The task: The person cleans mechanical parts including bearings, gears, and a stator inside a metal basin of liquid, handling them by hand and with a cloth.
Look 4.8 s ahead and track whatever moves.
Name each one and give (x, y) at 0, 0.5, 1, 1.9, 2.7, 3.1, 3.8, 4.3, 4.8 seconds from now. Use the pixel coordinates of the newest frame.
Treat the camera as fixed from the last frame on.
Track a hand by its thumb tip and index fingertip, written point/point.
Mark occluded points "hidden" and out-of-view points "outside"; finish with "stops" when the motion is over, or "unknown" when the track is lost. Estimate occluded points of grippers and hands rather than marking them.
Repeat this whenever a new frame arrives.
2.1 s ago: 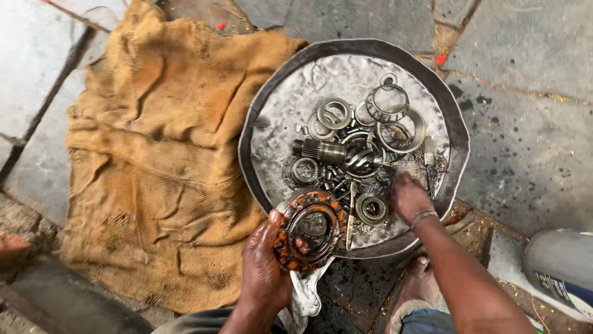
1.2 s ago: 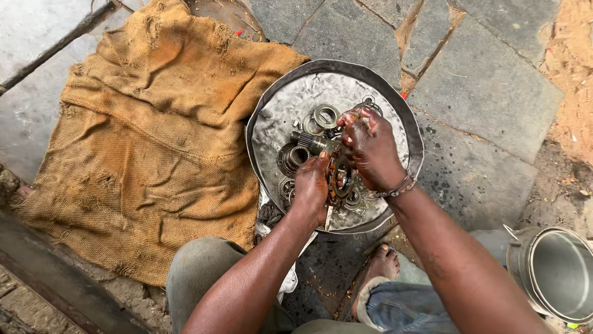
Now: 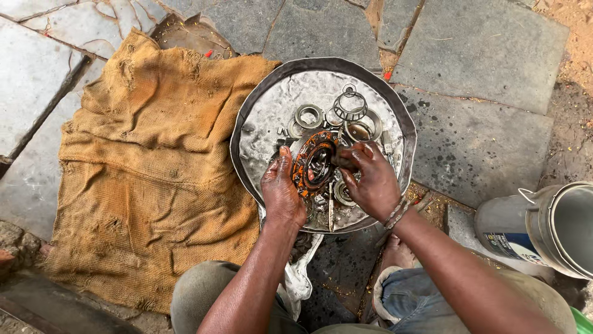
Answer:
orange and steel ring housing: (316, 163) (314, 163) (316, 162) (322, 179) (315, 179) (320, 183) (319, 190) (321, 196) (314, 203)
small oily brown rag: (347, 157) (333, 156) (353, 172) (355, 183) (364, 197) (397, 159) (361, 161) (338, 163) (332, 168)
left hand: (283, 151)/(295, 159) (291, 151)/(294, 162) (279, 150)/(293, 155) (318, 162)/(298, 164) (276, 152)/(311, 160) (279, 155)/(309, 169) (296, 157)/(315, 154) (299, 172)/(321, 161) (288, 175)/(314, 172)
right hand: (342, 173)/(341, 160) (328, 173)/(324, 159) (359, 161)/(353, 159) (332, 200)/(341, 170) (346, 208)/(345, 197) (376, 166)/(379, 147) (336, 190)/(339, 185) (334, 171)/(334, 155) (325, 184)/(324, 161)

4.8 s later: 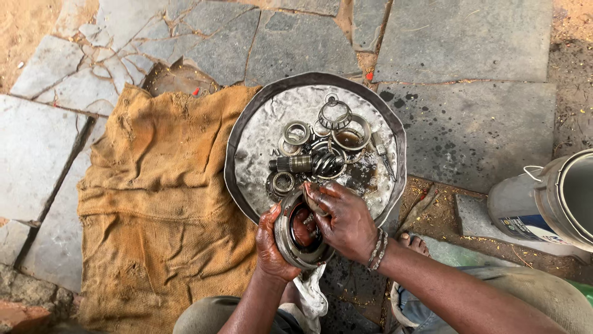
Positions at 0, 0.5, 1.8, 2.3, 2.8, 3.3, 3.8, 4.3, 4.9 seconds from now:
orange and steel ring housing: (304, 229) (304, 222) (300, 217) (294, 213) (281, 210) (282, 204) (288, 208) (287, 205) (295, 207)
small oily brown rag: (313, 192) (334, 196) (314, 241) (300, 239) (306, 228) (313, 218) (318, 208) (315, 208) (321, 215)
left hand: (274, 206)/(299, 198) (271, 199)/(303, 180) (276, 197)/(298, 178) (270, 196)/(286, 179) (270, 190)/(257, 176) (280, 191)/(262, 177) (270, 182)/(268, 177) (262, 182)/(277, 183) (273, 185)/(288, 182)
right hand: (310, 209)/(303, 188) (337, 208)/(329, 195) (319, 247)/(308, 242) (305, 250)/(303, 242) (308, 246)/(310, 233) (313, 244)/(317, 237) (322, 220)/(323, 213) (329, 224)/(317, 205) (330, 220)/(319, 212)

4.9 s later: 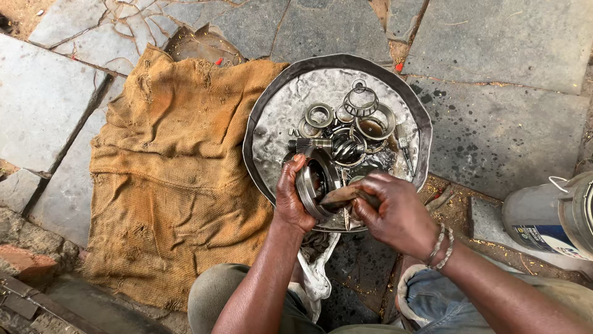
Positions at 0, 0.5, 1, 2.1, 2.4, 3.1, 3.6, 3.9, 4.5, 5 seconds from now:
orange and steel ring housing: (318, 186) (314, 185) (309, 184) (326, 202) (322, 200) (325, 206) (314, 198) (313, 207) (316, 206) (310, 201)
small oily brown rag: (345, 196) (331, 213) (334, 199) (339, 201) (374, 182) (341, 211) (394, 162) (359, 184) (344, 199) (328, 220)
left hand: (298, 161)/(312, 159) (293, 160)/(304, 158) (277, 159)/(296, 168) (317, 195)/(317, 158) (287, 183)/(321, 157) (297, 188)/(327, 163) (278, 175)/(316, 149) (276, 185)/(318, 155) (293, 186)/(317, 161) (297, 183)/(301, 158)
right hand: (354, 201)/(343, 192) (343, 224)/(331, 210) (367, 225)/(329, 209) (346, 202)/(339, 201) (383, 179)/(376, 174) (351, 227)/(345, 215) (389, 158)/(381, 155) (353, 189)/(355, 182) (339, 206)/(337, 199) (323, 234)/(323, 225)

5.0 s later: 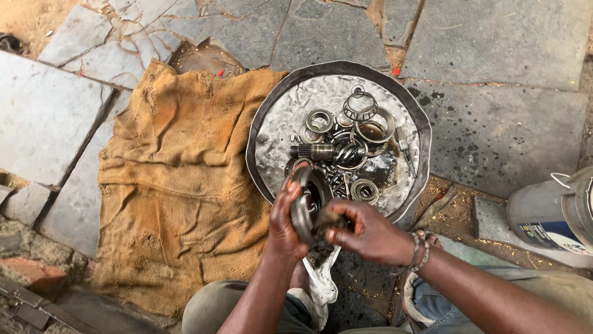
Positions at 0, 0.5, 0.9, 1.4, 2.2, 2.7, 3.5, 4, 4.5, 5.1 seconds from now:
orange and steel ring housing: (310, 204) (330, 188) (310, 208) (303, 203) (227, 249) stops
small oily brown rag: (329, 223) (376, 204) hidden hidden (249, 218) (313, 229) (415, 180) (405, 165) (467, 172) (413, 174)
left hand: (297, 186)/(301, 162) (305, 185)/(299, 171) (269, 220)/(250, 185) (287, 283)/(276, 245) (286, 255)/(278, 230) (299, 284)/(292, 258) (339, 200)/(333, 190) (331, 189)/(326, 183) (345, 197)/(342, 190) (332, 206)/(329, 199)
right hand: (324, 236)/(324, 228) (366, 186)/(356, 173) (345, 201)/(335, 178) (317, 216)/(318, 200) (250, 222)/(251, 216) (317, 213)/(319, 213) (406, 173)/(403, 175) (402, 170)/(403, 174) (463, 167)/(458, 166) (404, 184)/(403, 183)

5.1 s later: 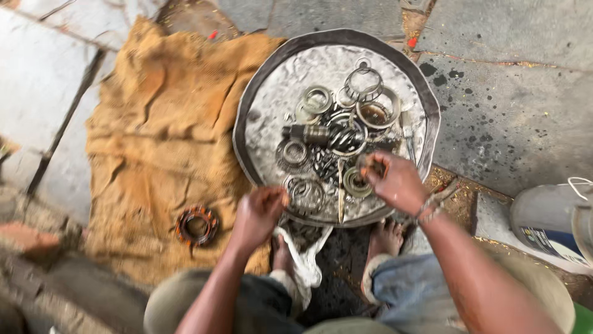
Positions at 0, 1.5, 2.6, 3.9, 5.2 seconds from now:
small oily brown rag: (372, 165) (359, 197) hidden (348, 216) (348, 216)
thin steel bearing cage: (304, 196) (304, 196) (305, 205) (285, 184) (283, 183)
small pale-handled brush: (340, 193) (340, 193) (340, 193) hidden (366, 167)
thick steel roller bearing: (357, 182) (357, 182) (357, 196) (321, 211) (321, 211)
left hand: (283, 198)/(282, 189) (276, 190)/(277, 188) (307, 222)/(309, 215) (260, 175)/(286, 173) (251, 173)/(285, 167)
right hand: (364, 175)/(365, 172) (352, 197)/(356, 198) (368, 209)/(366, 195) (371, 184)/(377, 177) (366, 189)/(372, 177)

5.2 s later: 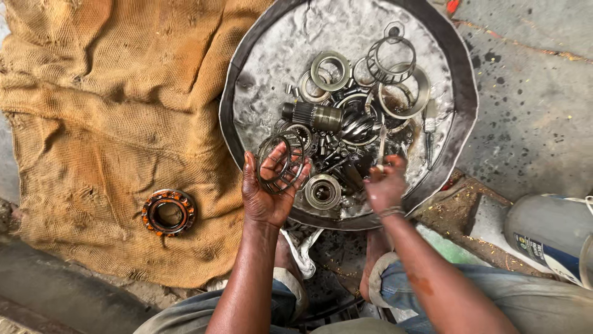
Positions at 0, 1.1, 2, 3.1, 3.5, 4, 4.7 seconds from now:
thin steel bearing cage: (281, 163) (296, 166) (304, 171) (299, 176) (291, 178) (281, 154) (297, 193)
small pale-handled brush: (382, 148) (308, 183) (323, 168) (323, 171) (360, 159) (349, 160) (302, 192)
left hand: (242, 155)/(285, 144) (265, 154)/(301, 133) (280, 144)/(307, 136) (279, 148)/(299, 133) (266, 150)/(283, 136) (247, 142)/(289, 134) (270, 177)/(290, 160)
right hand: (374, 171)/(383, 158) (331, 207)/(323, 186) (350, 200)/(334, 166) (341, 201)/(329, 176) (376, 184)/(366, 154) (359, 172)/(357, 152) (339, 214)/(318, 186)

